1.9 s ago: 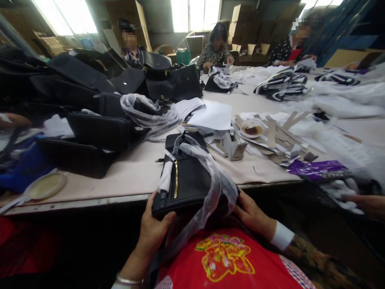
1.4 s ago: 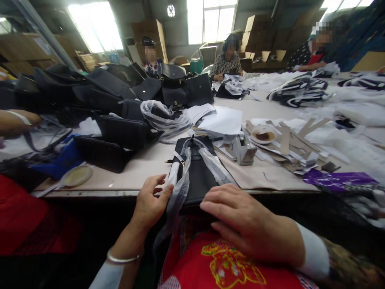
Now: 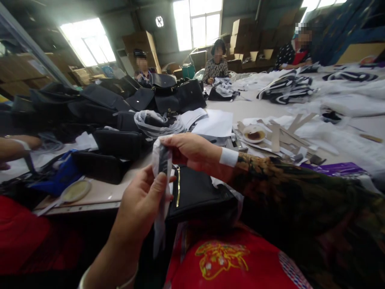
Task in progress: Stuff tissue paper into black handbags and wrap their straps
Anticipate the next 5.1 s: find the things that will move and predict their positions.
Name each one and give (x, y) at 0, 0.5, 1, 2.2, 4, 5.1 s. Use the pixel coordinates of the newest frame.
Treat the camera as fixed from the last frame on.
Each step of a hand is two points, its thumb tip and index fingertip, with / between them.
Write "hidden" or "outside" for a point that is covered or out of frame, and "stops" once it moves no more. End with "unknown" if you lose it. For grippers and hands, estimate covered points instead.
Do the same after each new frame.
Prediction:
black handbag with gold zipper: (196, 191) (196, 191) (196, 191) (196, 191) (196, 185) (179, 173)
black strap in translucent wrap: (162, 165) (148, 151) (173, 136) (179, 142) hidden (145, 149)
left hand: (171, 177)/(165, 168) (146, 123)/(147, 131) (160, 132)/(177, 143) (183, 164)/(187, 171) unknown
right hand: (160, 142)/(161, 146) (152, 164)/(166, 174) (169, 141)/(168, 140) (168, 140)/(169, 140) (179, 150)/(178, 142) (174, 168)/(174, 168)

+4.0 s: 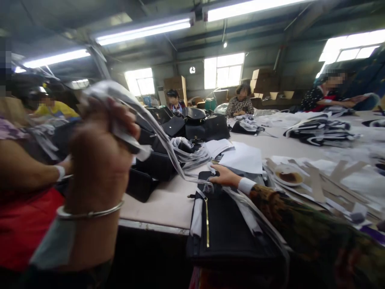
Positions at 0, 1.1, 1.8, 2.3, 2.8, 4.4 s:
black handbag with gold zipper: (227, 221) (228, 205) stops
black strap in translucent wrap: hidden (191, 175) (196, 185) (202, 198) (204, 199) (206, 226)
right hand: (210, 178)/(209, 170) (212, 198)/(210, 198) (217, 201)/(210, 196) (213, 216)/(217, 224) (218, 227)/(217, 231) (217, 246)/(231, 252)

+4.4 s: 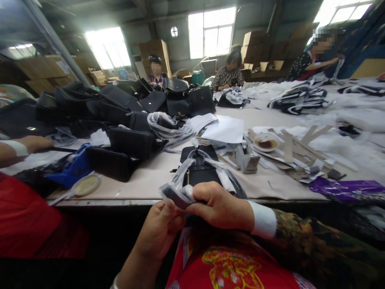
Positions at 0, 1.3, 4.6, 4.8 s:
black strap in translucent wrap: (177, 194) (197, 194) (186, 174) (185, 178)
left hand: (174, 202)/(182, 210) (198, 178)/(190, 182) (198, 183)/(193, 188) (198, 185)/(192, 194)
right hand: (187, 210)/(201, 213) (198, 231)/(216, 230) (186, 170)/(195, 176) (187, 176)/(197, 179)

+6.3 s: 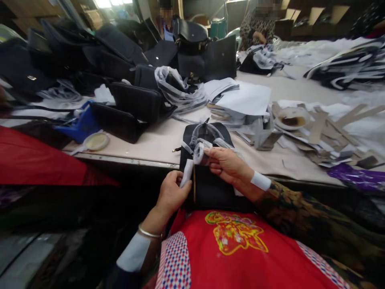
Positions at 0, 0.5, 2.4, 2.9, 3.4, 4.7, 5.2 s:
black strap in translucent wrap: (192, 163) (190, 178) hidden hidden (196, 165) (193, 169) (192, 168)
cardboard strip: hidden hidden hidden (325, 128) (259, 145) (283, 167) (244, 171)
left hand: (188, 183)/(184, 180) (187, 195)/(191, 194) unknown
right hand: (202, 153)/(211, 157) (198, 169)/(207, 175) (250, 150)/(250, 154) (317, 134)/(313, 138) (255, 151)/(255, 155) (275, 144)/(278, 145) (252, 182)/(237, 166)

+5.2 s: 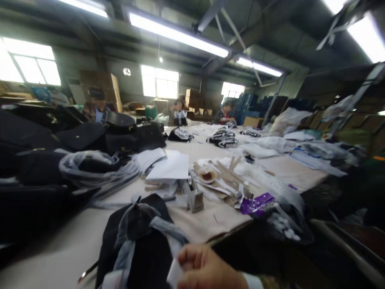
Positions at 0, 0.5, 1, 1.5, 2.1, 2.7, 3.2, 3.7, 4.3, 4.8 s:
cardboard strip: (175, 273) outside outside outside outside outside outside outside outside outside
right hand: outside/(170, 265) outside outside outside outside outside outside outside outside unknown

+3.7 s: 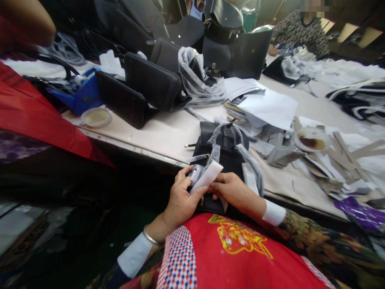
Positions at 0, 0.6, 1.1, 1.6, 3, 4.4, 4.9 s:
black strap in translucent wrap: (205, 174) (203, 172) (200, 179) (191, 174) (194, 175) (196, 177) (191, 174)
cardboard strip: (215, 196) (214, 189) (202, 185) (194, 182) (195, 183) (199, 181) (195, 182)
left hand: (204, 187)/(200, 187) (202, 183)/(200, 185) (202, 185)/(204, 177) (203, 184)/(206, 178) (204, 183)/(200, 189) (205, 187)/(206, 180) (203, 186)/(204, 182)
right hand: (207, 187)/(206, 192) (219, 193)/(209, 186) unknown

